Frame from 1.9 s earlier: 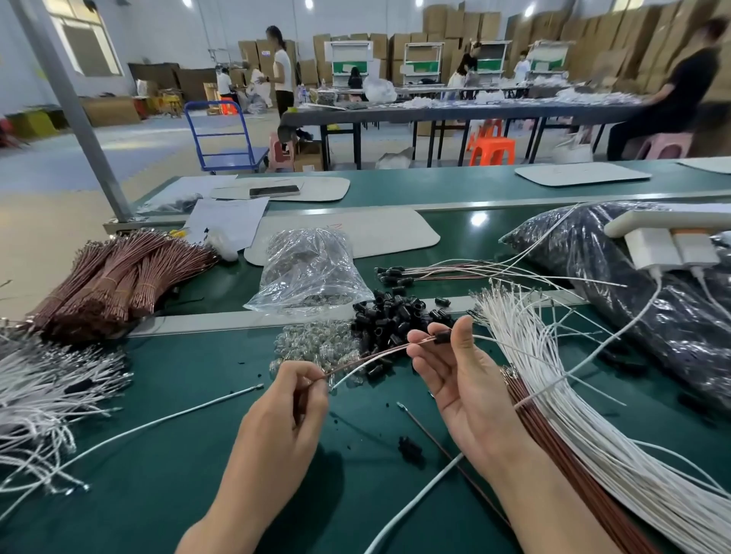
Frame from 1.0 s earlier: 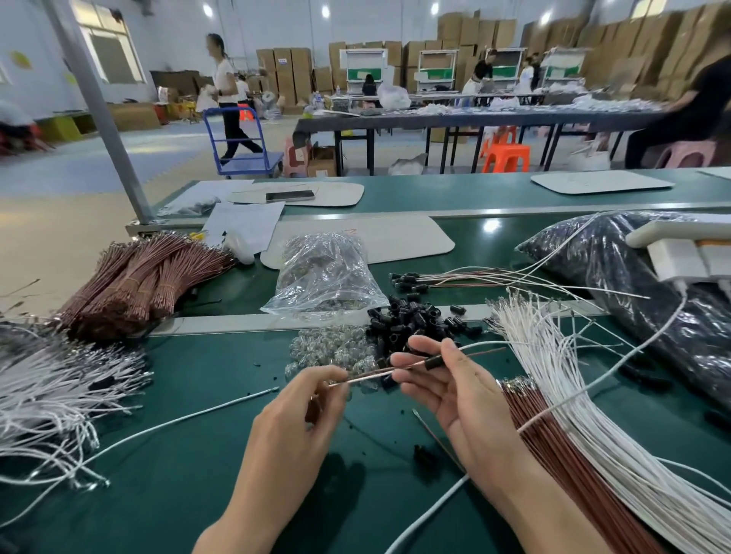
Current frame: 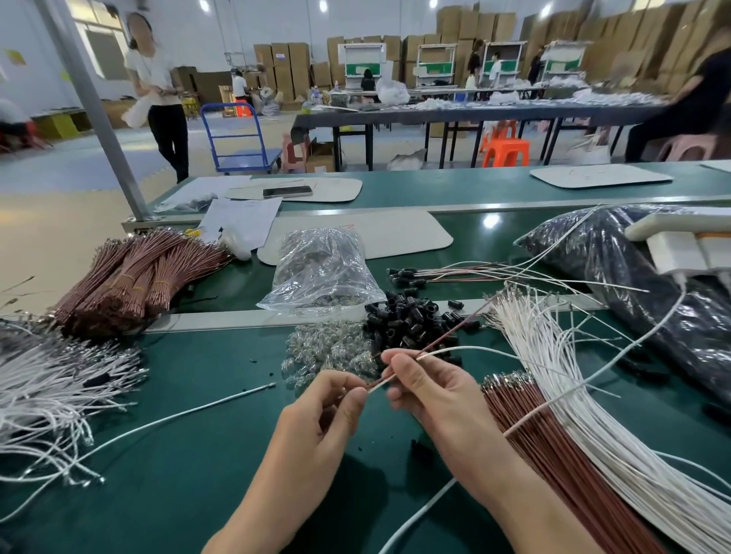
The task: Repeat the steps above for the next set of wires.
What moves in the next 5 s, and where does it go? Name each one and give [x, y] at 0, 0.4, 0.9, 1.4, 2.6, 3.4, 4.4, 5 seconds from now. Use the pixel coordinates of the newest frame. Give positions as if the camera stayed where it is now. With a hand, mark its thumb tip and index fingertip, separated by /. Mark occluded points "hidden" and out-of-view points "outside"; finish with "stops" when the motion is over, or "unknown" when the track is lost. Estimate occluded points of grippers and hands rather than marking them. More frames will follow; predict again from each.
brown and white wire pair: [434, 347] [438, 343] [442, 345] [435, 353] [439, 351] [442, 351] [444, 359] [439, 358]
black connector sleeve: [416, 358] [417, 358] [418, 358] [388, 379] [400, 368] [399, 371] [393, 381] [394, 381]
left hand: [361, 392]/[364, 392] [361, 399]/[363, 395] [363, 396]/[367, 395] [366, 391]/[375, 391] [359, 389]/[371, 397] [357, 394]/[371, 404] [361, 401]/[366, 405] [361, 403]/[366, 410]
right hand: [398, 356]/[377, 351] [399, 350]/[379, 357] [394, 356]/[384, 363] [365, 389]/[367, 373] [382, 380]/[383, 363] [377, 382]/[382, 366] [369, 394]/[373, 380] [367, 394]/[372, 379]

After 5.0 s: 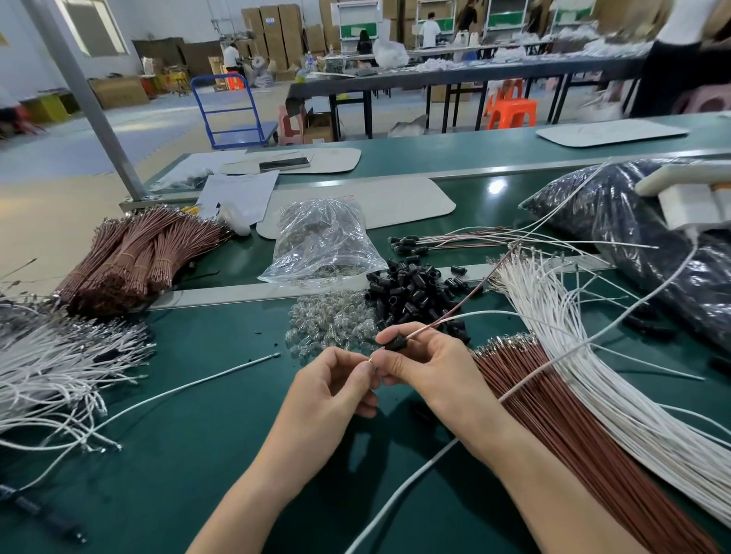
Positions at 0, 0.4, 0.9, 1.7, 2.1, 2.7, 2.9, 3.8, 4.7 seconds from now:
brown and white wire pair: [441, 320] [449, 316] [471, 316] [464, 317] [464, 316] [463, 317] [464, 317] [463, 321] [460, 321]
black connector sleeve: [396, 344] [401, 338] [421, 326] [415, 331] [415, 331] [417, 331] [415, 331] [413, 336] [412, 336]
left hand: [365, 367]/[371, 373] [357, 355]/[365, 356] [353, 347]/[351, 344] [376, 353]/[380, 339] [374, 353]/[378, 336] [376, 354]/[380, 336] [377, 354]/[383, 334] [378, 358]/[382, 339] [384, 359]/[388, 344]
right hand: [371, 357]/[375, 342] [376, 350]/[381, 335] [401, 333]/[403, 317] [394, 337]/[398, 319] [396, 341]/[396, 325] [396, 339]/[398, 322] [396, 339]/[398, 322] [392, 344]/[393, 331] [388, 347]/[390, 334]

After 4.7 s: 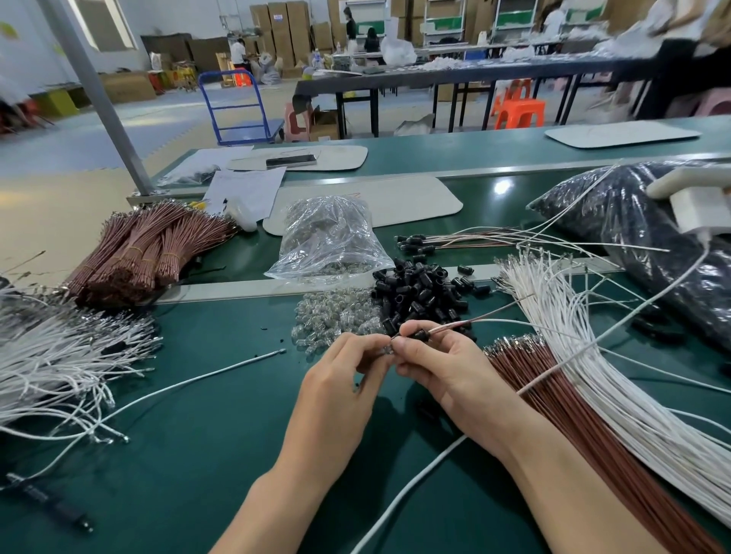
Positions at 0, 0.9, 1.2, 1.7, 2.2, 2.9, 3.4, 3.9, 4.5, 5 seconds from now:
brown and white wire pair: [468, 321] [468, 322] [467, 323] [453, 311] [452, 314] [448, 320] [450, 324] [451, 325] [450, 330] [442, 333]
black connector sleeve: [419, 336] [419, 336] [418, 338] [400, 325] [398, 329] [399, 335] [396, 339] [389, 343] [366, 344] [358, 344]
clear plastic connector: [385, 351] [383, 347] [386, 349] [374, 336] [378, 334] [382, 341] hidden hidden hidden hidden
left hand: [391, 358]/[396, 343] [388, 358]/[386, 338] [389, 359]/[390, 347] [371, 344]/[372, 337] [374, 345]/[375, 336] [383, 351]/[385, 340] [382, 353]/[383, 339] [379, 353]/[382, 339] [386, 341]/[362, 365] [371, 339]/[351, 376]
right hand: [396, 346]/[398, 333] [396, 345]/[398, 331] [397, 349]/[396, 334] [419, 313]/[395, 319] [409, 322]/[392, 315] [406, 313]/[386, 342] [401, 318]/[385, 340] [397, 326]/[384, 339] [398, 333]/[390, 332] [397, 335]/[384, 337]

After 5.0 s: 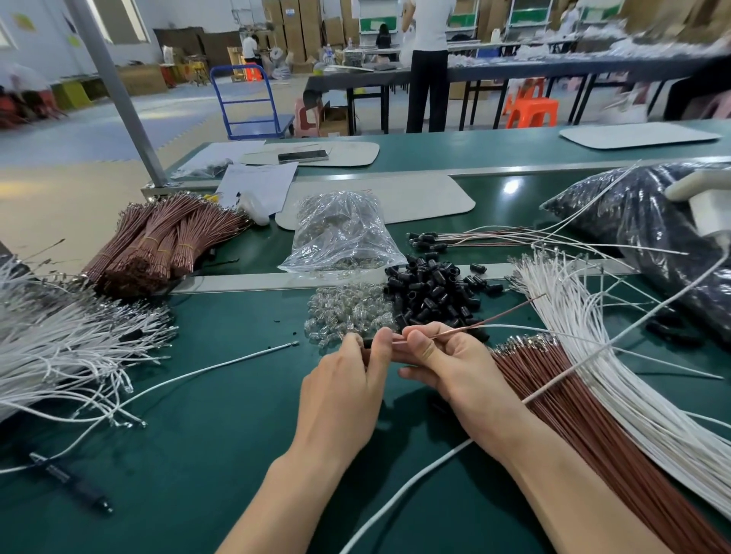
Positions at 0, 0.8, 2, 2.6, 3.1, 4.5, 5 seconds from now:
brown and white wire pair: [457, 330] [456, 329] [417, 319] [522, 190] [508, 227] [503, 230] [503, 230]
black connector sleeve: [373, 339] [360, 339] [321, 325] [431, 205] hidden hidden hidden
brown wire: hidden hidden hidden hidden hidden [351, 282] [360, 302]
left hand: [387, 334]/[365, 371] [379, 330]/[366, 365] [311, 313]/[331, 349] [445, 207]/[441, 204] [464, 245]/[457, 231] [317, 329]/[321, 330] [327, 340]/[329, 340]
right hand: [412, 331]/[398, 332] [407, 329]/[399, 333] [439, 304]/[421, 305] [549, 169]/[542, 189] [552, 219]/[539, 216] [481, 301]/[472, 283] [466, 268]/[470, 268]

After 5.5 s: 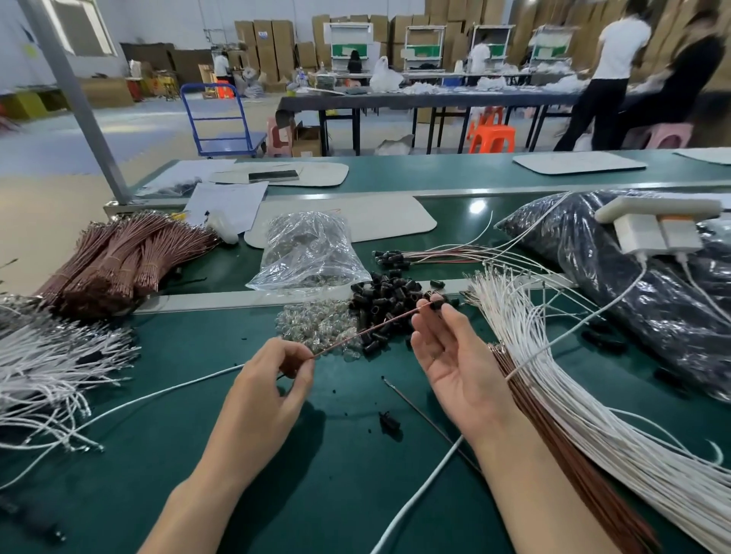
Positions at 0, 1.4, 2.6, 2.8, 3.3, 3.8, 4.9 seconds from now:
brown wire: [371, 330] [362, 334] [371, 332] [394, 334] [410, 335] [438, 321] [599, 339]
black connector sleeve: [437, 304] [424, 311] [380, 331] [374, 342] [356, 355] [382, 341] [543, 317]
left hand: [311, 369]/[313, 364] [305, 361]/[308, 369] [311, 361]/[315, 365] [328, 369]/[331, 368] [327, 364]/[330, 366] [303, 363]/[303, 350] [484, 299]/[472, 320]
right hand: [440, 306]/[427, 298] [426, 313]/[414, 304] [393, 320]/[361, 322] [376, 335]/[355, 328] [366, 345]/[346, 336] [386, 340]/[371, 322] [551, 321]/[558, 302]

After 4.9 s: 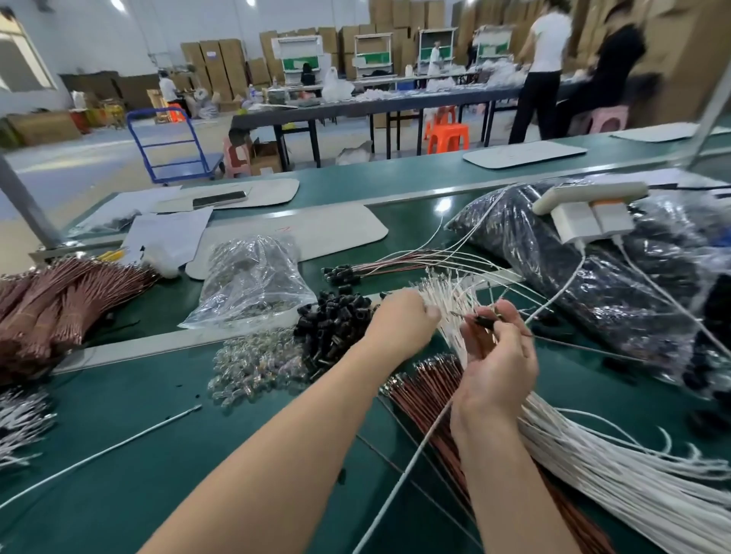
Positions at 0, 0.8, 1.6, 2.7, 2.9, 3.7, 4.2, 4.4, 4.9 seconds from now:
brown wire: [543, 338] [535, 329] [381, 336] [435, 325] [439, 325] [439, 318] [421, 320] stops
black connector sleeve: [487, 321] [472, 315] [335, 375] [388, 331] [390, 329] [391, 331] [374, 336] [374, 334] [365, 337]
white wire: [443, 311] [435, 285] [242, 407] [256, 412] [264, 414] [266, 411] [275, 401] [274, 399] [254, 399]
left hand: [430, 307]/[420, 331] [424, 245]/[427, 266] [142, 396]/[167, 420] [268, 401]/[265, 420] [274, 410]/[270, 426] [268, 414]/[265, 431] [272, 406]/[268, 420] [271, 405]/[269, 416] [271, 398]/[274, 401]
right hand: [495, 325]/[499, 304] [478, 317]/[476, 294] [340, 364]/[319, 347] [393, 334]/[388, 305] [395, 331]/[390, 306] [397, 331]/[394, 300] [380, 336]/[377, 306] [379, 334]/[377, 305] [375, 335]/[369, 313]

